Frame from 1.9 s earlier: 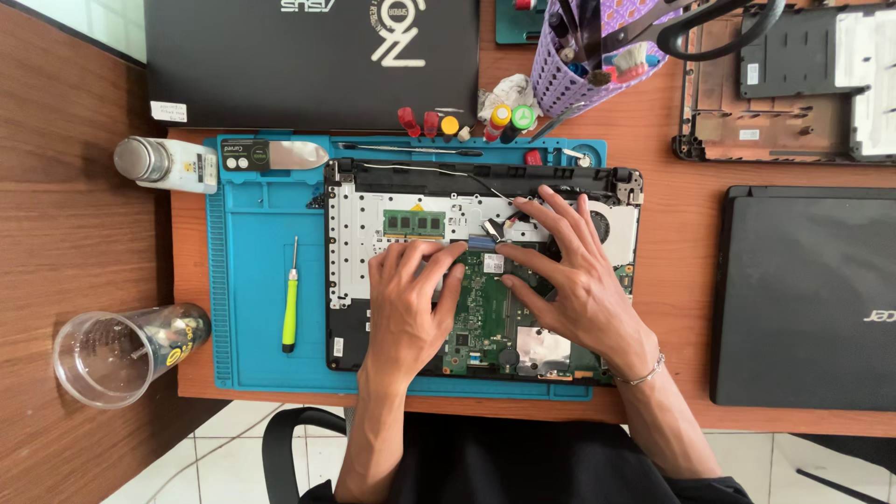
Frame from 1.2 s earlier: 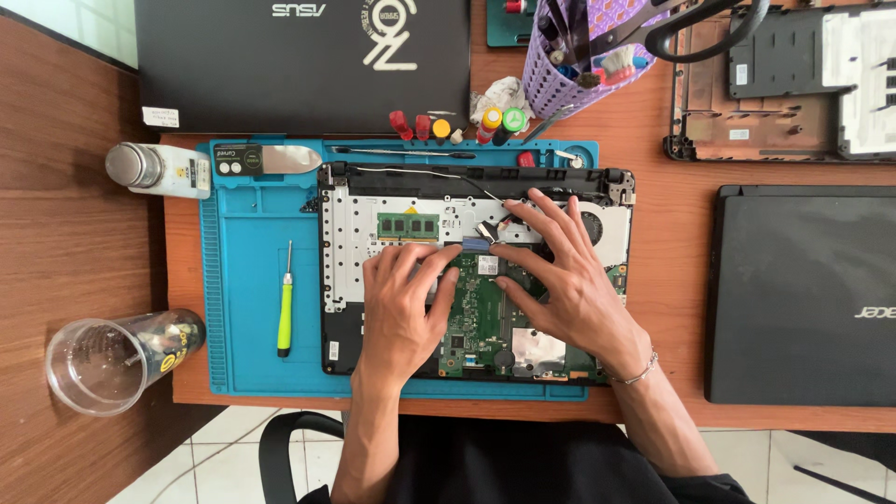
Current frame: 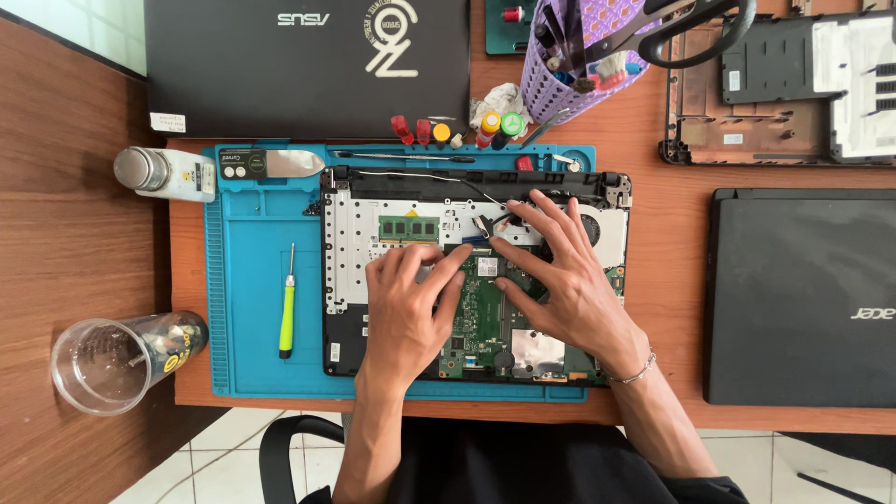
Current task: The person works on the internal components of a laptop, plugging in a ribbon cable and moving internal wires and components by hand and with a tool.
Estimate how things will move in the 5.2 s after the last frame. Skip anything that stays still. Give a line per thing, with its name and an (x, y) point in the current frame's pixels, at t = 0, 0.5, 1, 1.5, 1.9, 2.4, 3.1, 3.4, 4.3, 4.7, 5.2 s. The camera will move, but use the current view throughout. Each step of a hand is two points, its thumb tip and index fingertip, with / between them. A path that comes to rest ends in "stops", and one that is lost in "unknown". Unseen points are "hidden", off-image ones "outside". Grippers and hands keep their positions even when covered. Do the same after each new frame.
left hand: (460, 278)/(467, 246) (466, 270)/(470, 238) (468, 270)/(466, 241) (471, 271)/(466, 243) (469, 267)/(461, 246) (468, 274)/(462, 244) (452, 271)/(448, 240) (427, 268)/(413, 276) (313, 282)/(309, 248) (281, 284)/(298, 250) (265, 298)/(294, 251)
right hand: (500, 287)/(491, 244) (499, 287)/(485, 247) (497, 284)/(490, 240) (497, 284)/(489, 240) (497, 283)/(490, 239) (497, 283)/(489, 241) (497, 285)/(489, 245) (510, 272)/(519, 265) (688, 251)/(661, 200) (696, 253)/(656, 205) (704, 248)/(662, 198)

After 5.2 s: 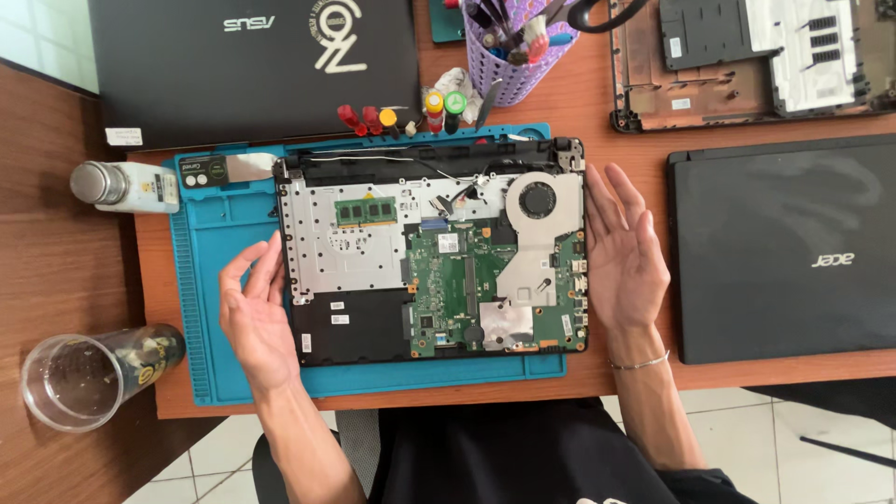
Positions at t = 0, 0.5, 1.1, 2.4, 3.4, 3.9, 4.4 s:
left hand: (228, 294)/(258, 250) (302, 268)/(279, 246) (398, 310)/(403, 299) (424, 345)/(416, 338) (412, 342)/(409, 336) (409, 343)/(409, 339) (417, 369)/(415, 345)
right hand: (650, 210)/(611, 167) (586, 231)/(592, 172) (547, 262)/(544, 242) (451, 354)/(442, 338) (445, 340)/(434, 322) (442, 339)/(433, 323) (447, 365)/(438, 347)

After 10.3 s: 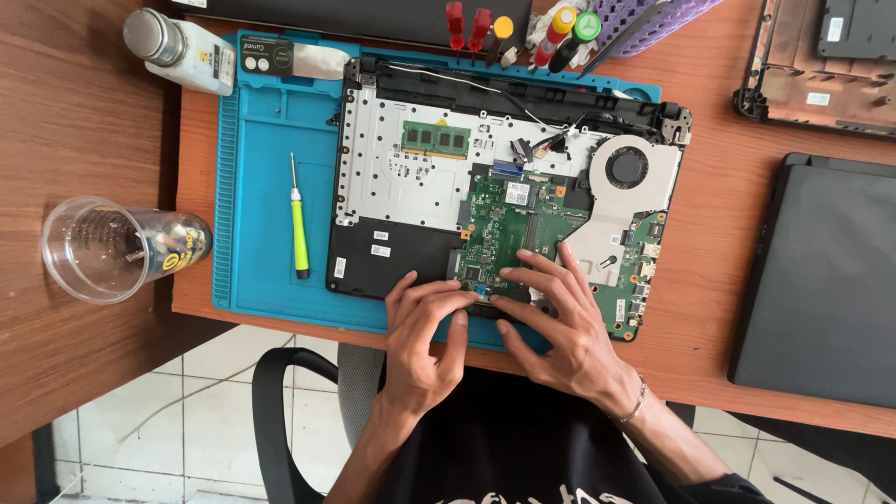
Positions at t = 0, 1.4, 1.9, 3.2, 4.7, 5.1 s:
left hand: (462, 312)/(470, 298) (465, 310)/(474, 295) (465, 315)/(473, 305) (478, 310)/(480, 301) (453, 286)/(441, 256) (453, 285)/(444, 256)
right hand: (502, 324)/(494, 302) (500, 328)/(486, 304) (501, 326)/(490, 302) (581, 299)/(589, 294) (642, 280)/(685, 218) (641, 281)/(681, 220)

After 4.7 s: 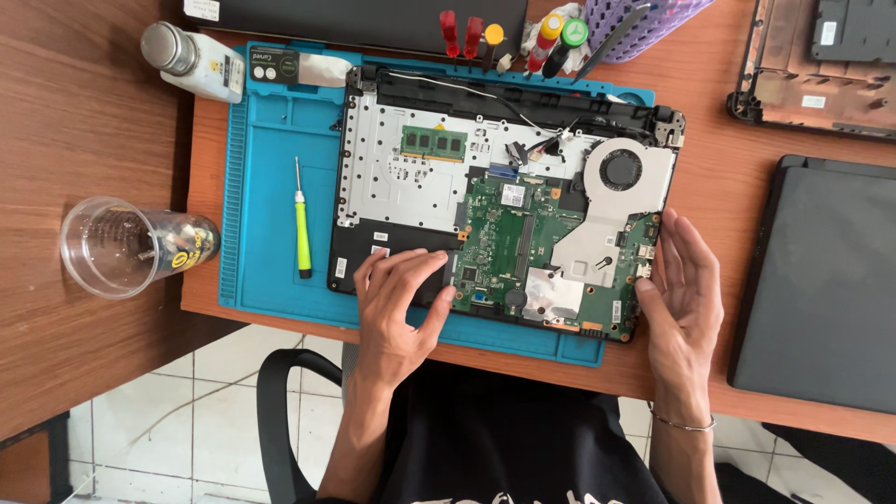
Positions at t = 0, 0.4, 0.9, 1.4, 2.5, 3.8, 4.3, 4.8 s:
lime-green screwdriver: (301, 224) (301, 224) (301, 224) (301, 224) (301, 224) (310, 221) (398, 236) (615, 259)
left hand: (452, 287)/(440, 258) (452, 286)/(442, 257) (453, 289)/(441, 260) (454, 281)/(441, 256) (457, 275)/(445, 251) (323, 232)/(305, 223) (392, 238)/(387, 230) (609, 273)/(596, 262)
right hand: (638, 283)/(679, 221) (637, 284)/(676, 223) (636, 288)/(675, 224) (618, 311)/(685, 223) (685, 316)/(716, 231) (644, 275)/(693, 224) (639, 275)/(667, 230) (633, 283)/(664, 231)

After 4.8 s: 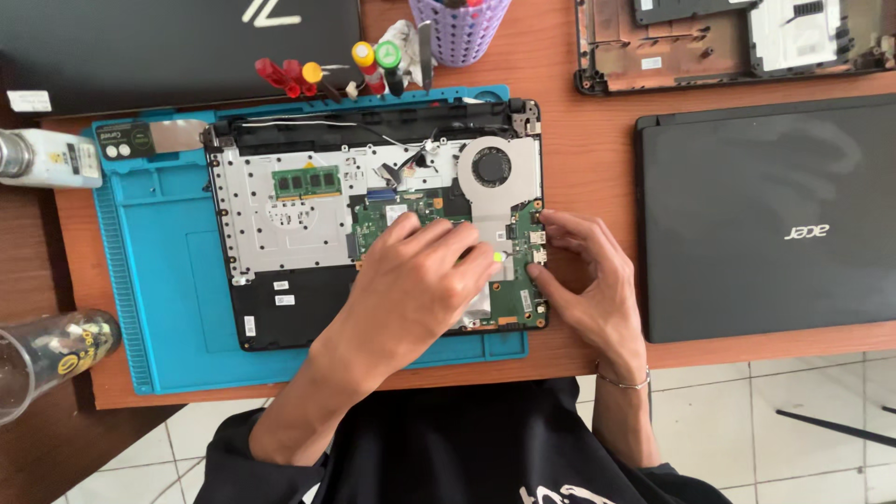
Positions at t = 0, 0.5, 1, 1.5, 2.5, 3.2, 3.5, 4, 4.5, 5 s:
lime-green screwdriver: (497, 256) (515, 252) hidden hidden hidden hidden hidden hidden hidden hidden
left hand: (492, 273)/(477, 265) (493, 267)/(495, 261) (551, 273)/(559, 257) (551, 273)/(554, 271) (558, 274)/(566, 274) (550, 275)/(556, 274) (554, 273)/(559, 276) (553, 276)/(559, 274) (544, 274)/(543, 271) (553, 271)/(545, 261)
right hand: (532, 269)/(545, 213) (529, 277)/(545, 214) (540, 251)/(564, 186) (540, 260)/(558, 189) (551, 269)/(562, 205) (537, 257)/(552, 191) (536, 257)/(553, 186) (568, 276)/(564, 198) (557, 278)/(566, 259) (544, 259)/(557, 242)

